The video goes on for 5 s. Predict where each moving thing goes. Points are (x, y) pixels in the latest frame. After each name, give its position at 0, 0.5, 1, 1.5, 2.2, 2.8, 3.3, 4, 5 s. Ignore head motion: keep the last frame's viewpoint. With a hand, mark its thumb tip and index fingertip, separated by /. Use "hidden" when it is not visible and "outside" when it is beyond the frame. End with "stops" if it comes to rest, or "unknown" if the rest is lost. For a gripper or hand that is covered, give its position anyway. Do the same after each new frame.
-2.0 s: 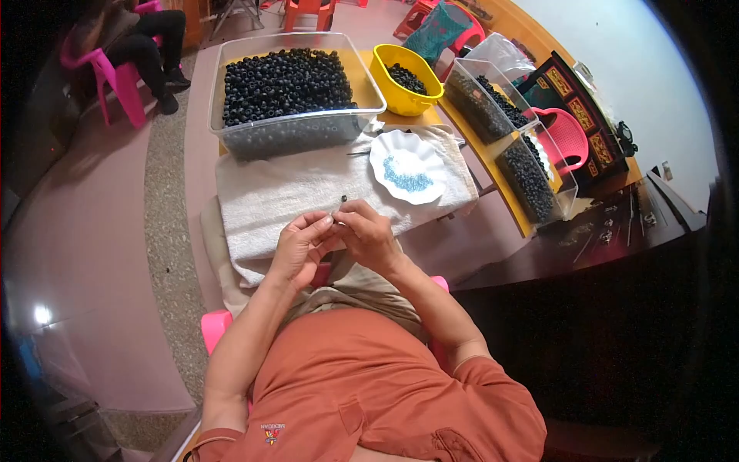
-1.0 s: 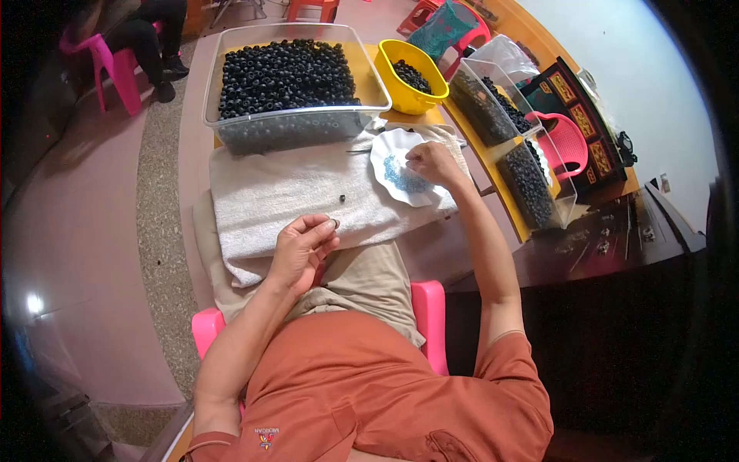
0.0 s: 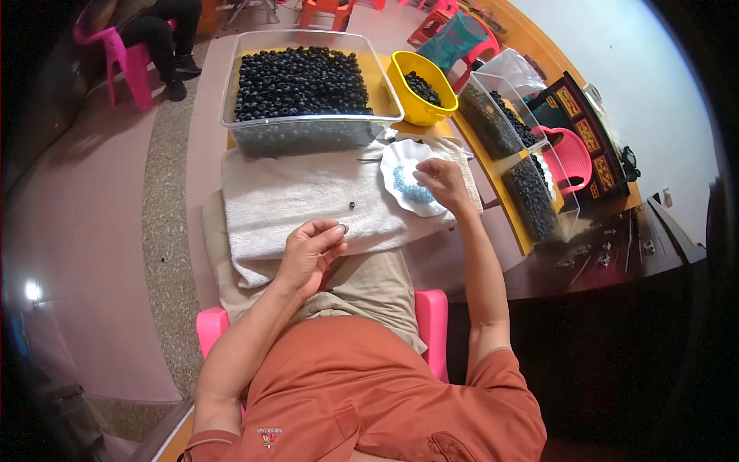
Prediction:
small dark bead-like insert: (351, 204) (351, 204) (351, 204) (351, 204) hidden hidden hidden hidden (351, 224)
right hand: (417, 175)/(418, 170) (362, 235)/(361, 230) (357, 241)/(357, 232) (361, 233)/(353, 222) (359, 209)/(353, 207) (357, 216)/(350, 211) (360, 218)/(354, 217) (366, 217)/(362, 219) (354, 224)/(350, 220)

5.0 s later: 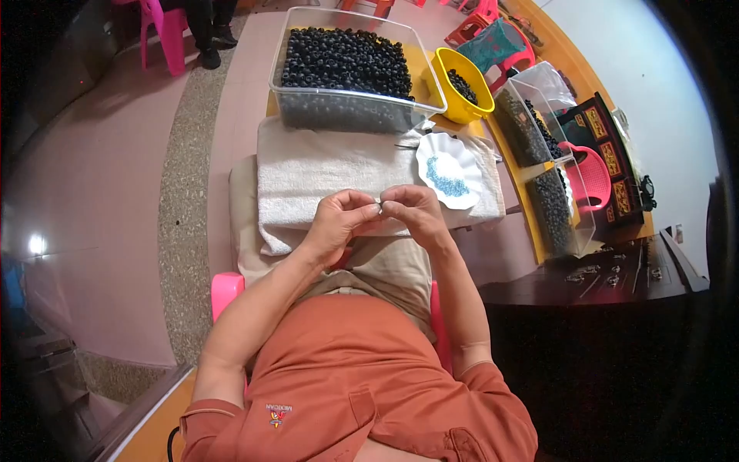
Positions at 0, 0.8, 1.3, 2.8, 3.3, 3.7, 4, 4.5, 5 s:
small round black cap: (380, 210) (380, 208) (374, 202) hidden hidden hidden (383, 213) (388, 217) (390, 224)
left hand: (374, 206)/(373, 202) (374, 211)/(373, 208) (369, 204)/(367, 202) (374, 209)/(370, 206) (375, 213)/(374, 211) (378, 215)/(376, 212) (377, 215)/(378, 212) (381, 217)/(382, 215) (383, 223)/(385, 222)
right hand: (386, 205)/(382, 201) (386, 213)/(383, 206) (377, 216)/(377, 199) (378, 215)/(387, 191) (382, 221)/(388, 194) (382, 225)/(389, 200) (383, 226)/(386, 207) (391, 226)/(391, 218) (395, 233)/(397, 225)

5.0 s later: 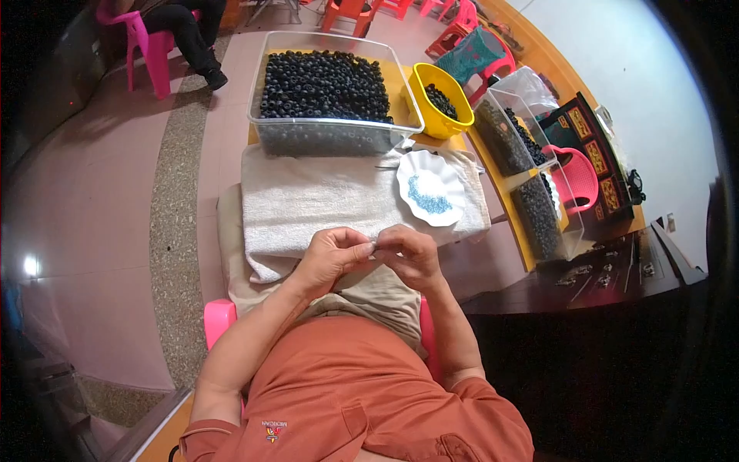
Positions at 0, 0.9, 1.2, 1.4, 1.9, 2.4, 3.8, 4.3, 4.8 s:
small round black cap: (374, 247) (421, 207) (435, 195) (443, 187) hidden hidden hidden hidden hidden
left hand: (367, 247)/(369, 245) (362, 242)/(361, 235) (364, 242)/(362, 237) (361, 239)/(360, 235) (353, 238)/(354, 231) (353, 238)/(353, 230) (349, 229)/(350, 222) (352, 231)/(352, 226) (355, 233)/(355, 228)
right hand: (379, 255)/(381, 248) (370, 248)/(375, 230) (393, 237)/(396, 222) (439, 193)/(445, 184) (473, 106)/(478, 101) (404, 102)/(403, 94) (351, 247)/(351, 221) (359, 244)/(359, 225) (365, 240)/(369, 230)

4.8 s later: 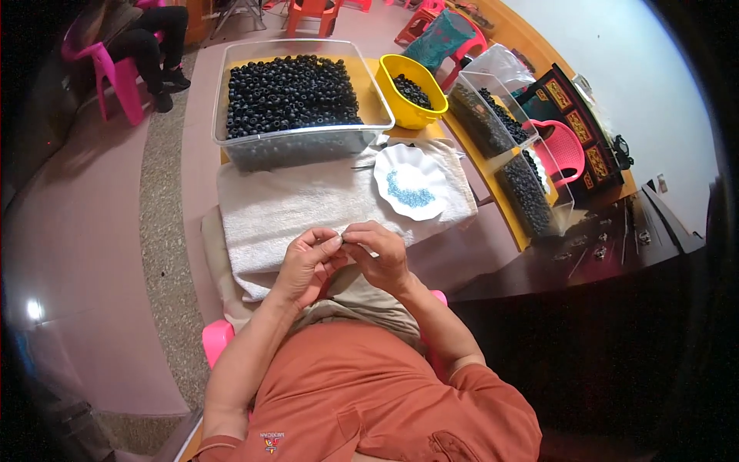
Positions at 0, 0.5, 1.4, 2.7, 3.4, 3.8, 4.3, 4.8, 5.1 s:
right hand: (347, 246)/(349, 236) (355, 250)/(353, 238) (391, 209)/(389, 202) (410, 170)/(404, 164) (355, 233)/(353, 238) (353, 234)/(350, 240) (352, 236)/(349, 239) (355, 241)/(349, 226) (360, 119)/(354, 112)

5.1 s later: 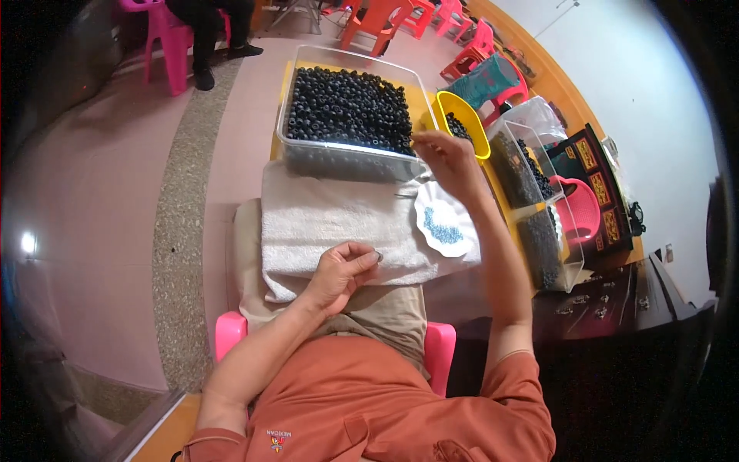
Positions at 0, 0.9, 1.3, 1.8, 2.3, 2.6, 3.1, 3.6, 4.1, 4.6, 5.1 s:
small dark bead-like insert: hidden hidden hidden hidden hidden (378, 135) (386, 125) (386, 161) (387, 201) (386, 245) (387, 257)
right hand: (419, 151)/(416, 143) (380, 157)/(375, 156) (383, 160)/(373, 159) (380, 155)/(376, 150) (382, 145)/(377, 139) (384, 142)/(378, 137) (391, 133)/(384, 125) (406, 136)/(401, 130) (414, 176)/(413, 169) (389, 250)/(387, 242) (392, 265)/(388, 258)

